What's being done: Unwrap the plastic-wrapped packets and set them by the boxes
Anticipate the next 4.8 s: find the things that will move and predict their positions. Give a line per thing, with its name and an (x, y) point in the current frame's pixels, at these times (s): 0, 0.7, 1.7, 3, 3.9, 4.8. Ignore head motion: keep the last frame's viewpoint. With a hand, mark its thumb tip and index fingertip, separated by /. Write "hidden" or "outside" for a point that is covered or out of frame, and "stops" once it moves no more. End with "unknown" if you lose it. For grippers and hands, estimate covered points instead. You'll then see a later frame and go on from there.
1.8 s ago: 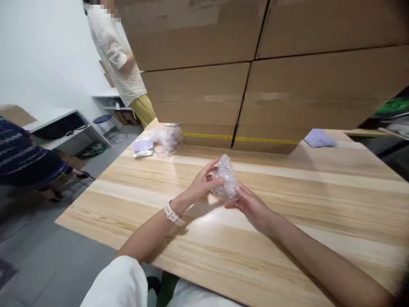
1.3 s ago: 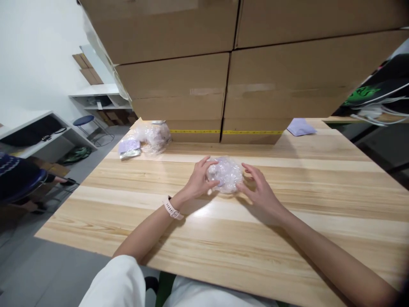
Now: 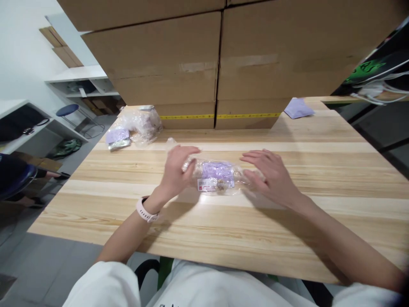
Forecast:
clear plastic wrap sheet: (204, 172) (240, 208) (231, 194) (240, 204) stops
plain lavender packet: (218, 174) (219, 201) (214, 214) (241, 179) (228, 172) (239, 184)
left hand: (192, 159)/(198, 150) (200, 202)/(202, 208) (195, 236)/(219, 233) (235, 202)/(240, 185) (225, 194)/(226, 192) (222, 191)/(224, 190)
right hand: (245, 170)/(238, 161) (261, 203)/(264, 212) (228, 214)/(218, 201) (246, 175)/(251, 178) (230, 173)/(231, 170) (245, 191)/(237, 180)

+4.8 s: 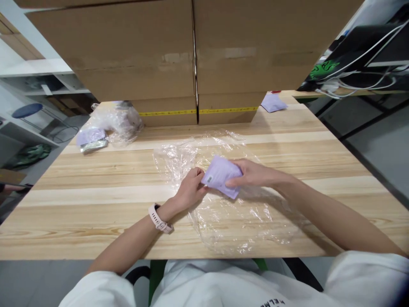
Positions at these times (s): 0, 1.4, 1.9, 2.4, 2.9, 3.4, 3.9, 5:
clear plastic wrap sheet: (227, 200) (227, 200) (227, 200) (227, 200) (223, 189) (205, 170) (197, 154) (85, 173)
plain lavender packet: (222, 177) (295, 125) (294, 107) (270, 97) stops
left hand: (207, 186)/(210, 184) (290, 140)/(287, 125) (279, 130)/(272, 115) (275, 131)/(270, 119) (202, 252)/(223, 204) (173, 173)/(171, 176) (198, 182)/(192, 156) unknown
right hand: (227, 183)/(220, 174) (287, 128)/(300, 119) (289, 111)/(307, 106) (268, 101)/(267, 99) (279, 243)/(252, 204) (238, 153)/(240, 152) (215, 164)/(211, 156) (176, 191)/(168, 191)

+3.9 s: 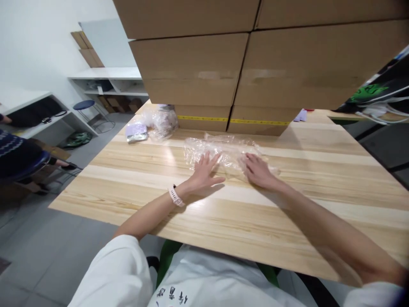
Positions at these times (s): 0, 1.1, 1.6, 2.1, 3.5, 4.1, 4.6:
clear plastic wrap sheet: (225, 156) (135, 161) stops
clear plastic wrap sheet: (136, 132) (136, 132) hidden hidden (256, 182) (256, 187) (265, 195)
patterned purple packet: (136, 130) (136, 130) hidden hidden hidden hidden (245, 178)
silver-green foil packet: (137, 138) (137, 138) hidden hidden (242, 183) (235, 182) (236, 188)
right hand: (241, 169)/(237, 161) (203, 185)/(196, 185) (202, 184)/(195, 184) (208, 170)/(203, 167) (309, 185)/(324, 179) (246, 173)/(247, 179) (281, 171)/(280, 172)

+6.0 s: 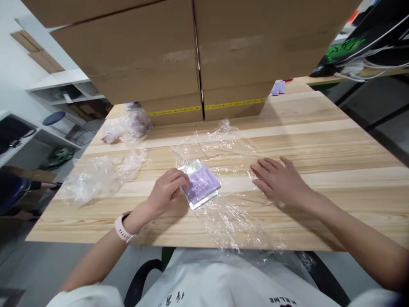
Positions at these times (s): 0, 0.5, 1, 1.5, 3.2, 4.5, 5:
clear plastic wrap sheet: (230, 188) (223, 180) (216, 187) (216, 187) (228, 175) (123, 165) (123, 165)
patterned purple packet: (201, 183) (205, 183) (210, 174) (227, 172) (285, 97) stops
silver-green foil packet: (199, 186) (202, 185) (206, 181) (292, 105) stops
clear plastic wrap sheet: (112, 133) (112, 133) (112, 133) (112, 133) (112, 133) (112, 133) (83, 128)
left hand: (181, 186)/(194, 189) (182, 199)/(169, 210) (192, 199)/(200, 179) (196, 198)/(207, 181) (193, 159)/(191, 163) (114, 136)/(106, 124) (96, 126)/(93, 128)
right hand: (252, 176)/(246, 168) (234, 189)/(224, 179) (205, 174)/(205, 169) (225, 168)/(224, 168) (271, 117)/(271, 109) (187, 172)/(184, 176) (187, 172)/(183, 176)

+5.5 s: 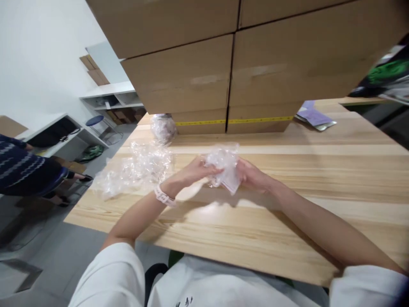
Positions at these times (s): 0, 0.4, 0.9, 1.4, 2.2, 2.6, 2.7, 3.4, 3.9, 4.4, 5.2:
clear plastic wrap sheet: (224, 166) (235, 174) (244, 189) (243, 191) (246, 191) (241, 204) (234, 203) (245, 194) (245, 194) (245, 194) (237, 177)
small red and white packet: (229, 182) (239, 186) (232, 178) (231, 176) (242, 179) (242, 179) (242, 179) (242, 179) (245, 177) (258, 178) (314, 130)
left hand: (221, 166)/(220, 162) (223, 169)/(220, 167) (206, 159)/(205, 153) (211, 181)/(219, 185) (219, 193)/(217, 199) (212, 186)/(206, 194) (214, 188)/(212, 192) (225, 218)/(234, 197) (236, 224)/(245, 201) (230, 230)/(246, 199) (221, 197)/(238, 196)
right hand: (227, 163)/(219, 159) (248, 176)/(245, 178) (266, 180)/(262, 184) (240, 188)/(232, 191) (256, 165)/(254, 162) (246, 206)/(247, 212) (243, 202)/(242, 202) (273, 170)/(267, 166) (246, 191)/(238, 185) (260, 187)/(242, 175) (304, 134)/(313, 123)

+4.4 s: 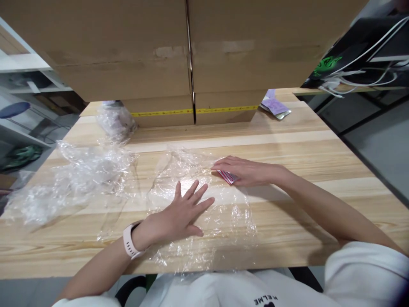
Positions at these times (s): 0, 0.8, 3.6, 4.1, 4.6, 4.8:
clear plastic wrap sheet: (45, 199) (45, 199) hidden hidden hidden (75, 111)
clear plastic wrap sheet: (201, 211) (192, 195) hidden hidden hidden hidden
small red and white packet: (227, 177) (275, 120) hidden hidden (230, 116) (230, 116)
round plastic-wrapped bundle: (116, 122) (116, 122) (116, 126) (131, 165) stops
left hand: (203, 234)/(217, 199) (192, 200)/(210, 195) unknown
right hand: (230, 183)/(212, 173) (267, 124)/(274, 113) (119, 142)/(114, 143) (141, 178)/(135, 180) (139, 183)/(136, 184) (138, 183)/(135, 185)

